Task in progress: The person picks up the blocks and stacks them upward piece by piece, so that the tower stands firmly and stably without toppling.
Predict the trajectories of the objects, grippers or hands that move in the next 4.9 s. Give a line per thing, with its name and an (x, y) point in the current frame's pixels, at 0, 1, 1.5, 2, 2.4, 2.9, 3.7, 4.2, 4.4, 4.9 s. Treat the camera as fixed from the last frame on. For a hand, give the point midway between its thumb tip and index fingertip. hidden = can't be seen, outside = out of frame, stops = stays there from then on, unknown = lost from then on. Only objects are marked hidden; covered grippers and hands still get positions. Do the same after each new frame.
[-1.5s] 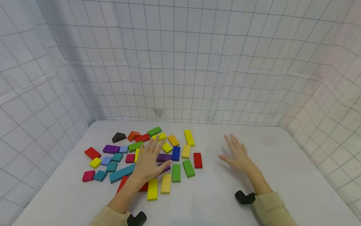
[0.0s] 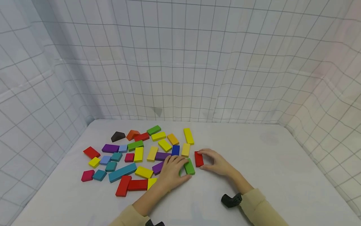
red rectangular block: (199, 159) (234, 170) (237, 171) stops
green rectangular block: (190, 166) (223, 172) (229, 172) stops
green rectangular block: (180, 172) (180, 172) (180, 172) (180, 172) (180, 172) (180, 172) (176, 172) (181, 169) (191, 167) (211, 169)
pale yellow block: (166, 182) (166, 182) (166, 182) (166, 182) (166, 182) (166, 182) (166, 182) (169, 180) (178, 177) (200, 171)
left hand: (185, 168) (218, 173) (223, 172) (224, 172) (209, 167) (172, 179) (163, 183) (166, 181) (175, 178) (196, 172)
right hand: (194, 160) (228, 171) (231, 173) (231, 173) (226, 166) (186, 168) (170, 173) (176, 170) (186, 169) (206, 170)

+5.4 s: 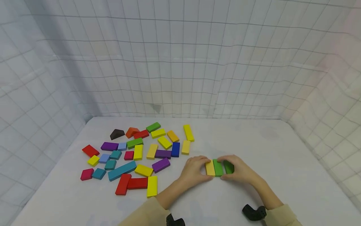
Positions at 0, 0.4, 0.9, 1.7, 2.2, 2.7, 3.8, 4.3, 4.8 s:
pale yellow block: (186, 147) (186, 147) (186, 147) (186, 147) (186, 147) (186, 147) (203, 151) (218, 151) (227, 154)
left hand: (205, 169) (208, 169) (209, 170) (212, 169) (212, 169) (186, 149) (194, 152) (209, 151) (217, 152)
right hand: (212, 169) (215, 170) (226, 167) (228, 169) (228, 168) (232, 169) stops

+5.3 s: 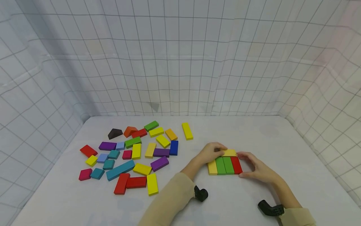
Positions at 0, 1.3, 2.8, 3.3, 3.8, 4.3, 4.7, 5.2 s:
dark blue block: (174, 148) (174, 148) (181, 150) (201, 150) (212, 152) stops
left hand: (220, 151) (207, 146) (176, 151) (194, 150) (203, 150) stops

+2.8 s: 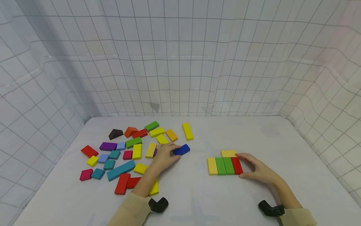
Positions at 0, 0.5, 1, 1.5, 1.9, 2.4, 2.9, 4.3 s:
dark blue block: (182, 150) (202, 151) (213, 152) stops
purple block: (159, 164) (159, 164) (159, 164) (159, 164) (159, 164) (159, 164) (159, 164) (186, 169)
left hand: (176, 152) (195, 151) (204, 150) (206, 151) (206, 152) (205, 151) (181, 157) (181, 171)

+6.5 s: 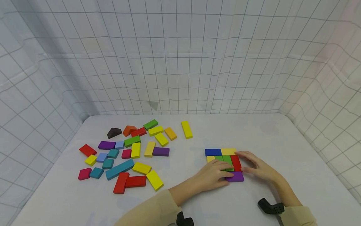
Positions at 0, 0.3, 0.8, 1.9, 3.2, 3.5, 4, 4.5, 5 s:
dark purple block: (161, 151) (161, 151) (161, 151) (161, 151) (208, 181) (214, 180) (218, 179) stops
left hand: (226, 180) (227, 179) (227, 179) (156, 152) (201, 182) (208, 182) (211, 181) stops

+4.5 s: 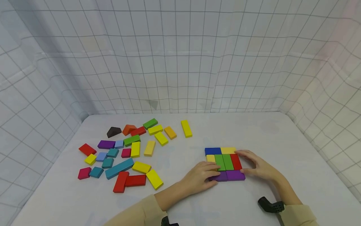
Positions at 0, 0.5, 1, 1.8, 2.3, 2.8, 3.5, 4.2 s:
bright yellow block: (155, 179) (155, 179) (155, 179) (155, 179) (156, 180) (190, 165) (227, 161) (233, 161)
left hand: (213, 179) (213, 178) (211, 176) (155, 177) (154, 181) (187, 166) (223, 161) (229, 162)

